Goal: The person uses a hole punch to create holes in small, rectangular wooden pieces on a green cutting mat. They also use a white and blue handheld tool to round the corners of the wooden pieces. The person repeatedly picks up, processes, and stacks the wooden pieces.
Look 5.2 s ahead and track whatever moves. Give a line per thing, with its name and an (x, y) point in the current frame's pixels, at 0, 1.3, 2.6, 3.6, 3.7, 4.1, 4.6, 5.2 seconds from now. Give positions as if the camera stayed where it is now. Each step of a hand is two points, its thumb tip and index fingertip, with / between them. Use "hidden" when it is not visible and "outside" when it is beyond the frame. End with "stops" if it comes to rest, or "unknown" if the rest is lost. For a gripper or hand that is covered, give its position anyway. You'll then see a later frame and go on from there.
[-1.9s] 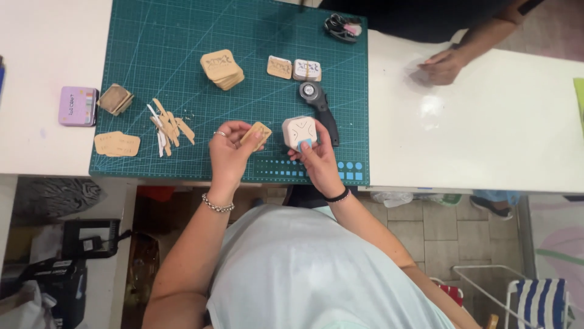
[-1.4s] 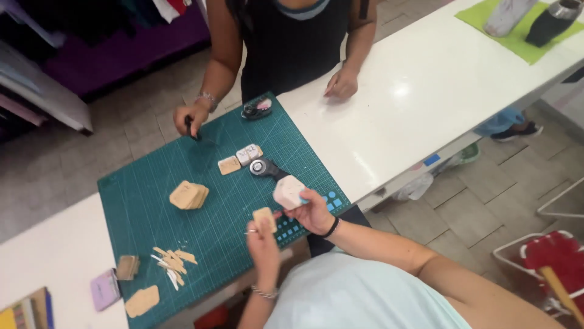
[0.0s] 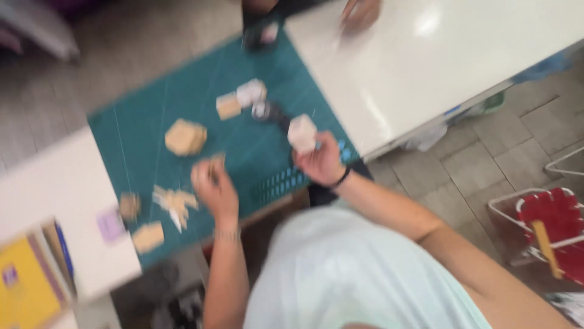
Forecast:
tan printed card: (215, 164) (226, 107) (226, 107) (226, 107) (226, 107) (226, 107) (226, 107) hidden
tan printed card: (182, 136) (182, 136) (182, 136) (173, 135) (166, 133) (178, 148) (256, 168) (255, 170)
white and blue corner punch: (303, 133) (304, 135) (302, 136) hidden hidden hidden (310, 116) (300, 114)
left hand: (215, 163)/(220, 168) (229, 120)/(214, 106) (207, 138)/(194, 127) (184, 135)/(165, 124) (180, 134)/(160, 120) (195, 152)/(167, 130) (260, 182)/(254, 153) (261, 186)/(237, 171)
right hand: (318, 134)/(299, 137) (319, 133)/(299, 143) (308, 138)/(293, 143) (450, 99)/(391, 138) (481, 89)/(430, 129) outside (311, 116)/(308, 115) (288, 139)/(287, 125)

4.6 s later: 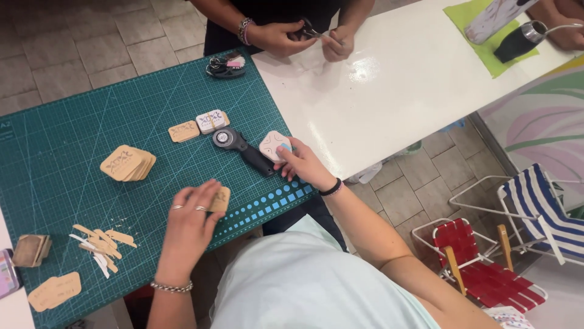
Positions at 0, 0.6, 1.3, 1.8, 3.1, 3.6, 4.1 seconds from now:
tan printed card: (217, 199) (215, 200) (214, 201) (214, 201) (209, 200) stops
black rotary cutter: (244, 149) (244, 149) (257, 184) (254, 201) (262, 196) (259, 194) (255, 191)
left hand: (221, 214)/(217, 183) (221, 219)/(194, 201) (226, 208)/(204, 196) (225, 208)/(206, 197) (219, 207)/(203, 196) stops
right hand: (279, 148)/(274, 146) (255, 169)/(255, 155) (257, 201)/(259, 180) (256, 213)/(247, 191) (266, 213)/(258, 189) (265, 211)/(255, 187) (262, 209)/(251, 183)

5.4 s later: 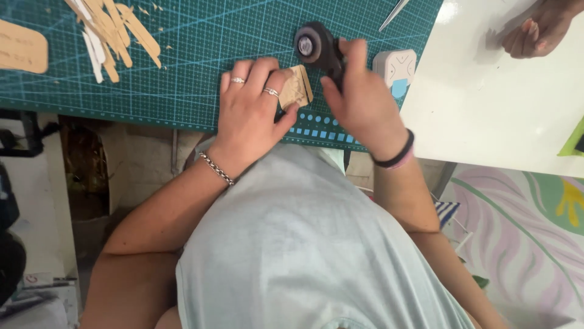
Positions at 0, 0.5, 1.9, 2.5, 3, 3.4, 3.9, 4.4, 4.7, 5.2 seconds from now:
tan printed card: (293, 88) (290, 98) (275, 94) (272, 91) (271, 86) (268, 85) (269, 89) (262, 101) (258, 94) (255, 93)
black rotary cutter: (329, 60) (356, 101) (316, 111) (314, 105) (312, 98) (310, 89) (309, 64) (321, 106) (308, 111) (304, 111)
left hand: (294, 104)/(288, 75) (260, 91)/(286, 65) (279, 101)/(278, 81) (277, 99)/(274, 85) (273, 97)/(270, 83) (273, 97)/(269, 79) (273, 99)/(267, 86) (240, 82)/(260, 70) (268, 109)/(243, 79) (265, 109)/(242, 82)
right hand: (324, 80)/(342, 49) (334, 117)/(370, 88) (312, 130)/(326, 126) (308, 126)/(328, 126) (307, 120)/(328, 120) (305, 113)/(324, 113) (301, 80)/(320, 79) (316, 124)/(328, 114) (305, 128)/(321, 128) (302, 128)/(318, 125)

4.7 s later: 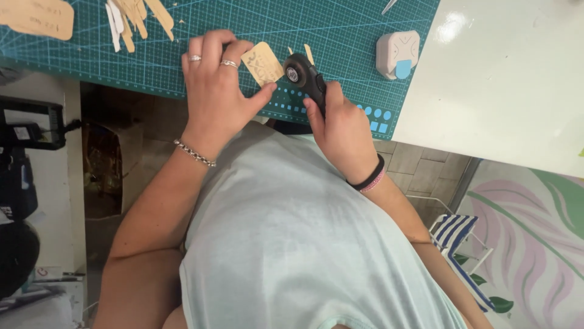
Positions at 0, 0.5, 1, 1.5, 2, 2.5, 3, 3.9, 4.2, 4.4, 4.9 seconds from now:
tan printed card: (263, 64) (260, 63) (259, 62) (257, 60) (254, 60) (254, 63) (242, 60) (235, 68) stops
black rotary cutter: (312, 85) (308, 85) (305, 85) (300, 76) (296, 66) (284, 44) (327, 55) (287, 82) (287, 81) (286, 80) (282, 78)
left hand: (273, 82)/(249, 49) (270, 82)/(248, 51) (269, 83)/(246, 56) (266, 82)/(242, 59) (263, 83)/(240, 59) (261, 85)/(239, 61) (220, 61)/(221, 37) (245, 74)/(236, 56) stops
right hand: (309, 102)/(325, 103) (306, 103)/(322, 100) (304, 104)/(322, 102) (301, 97)/(320, 89) (297, 87)/(315, 78) (285, 67)/(304, 58) (319, 71)/(340, 72) (285, 99)/(304, 94) stops

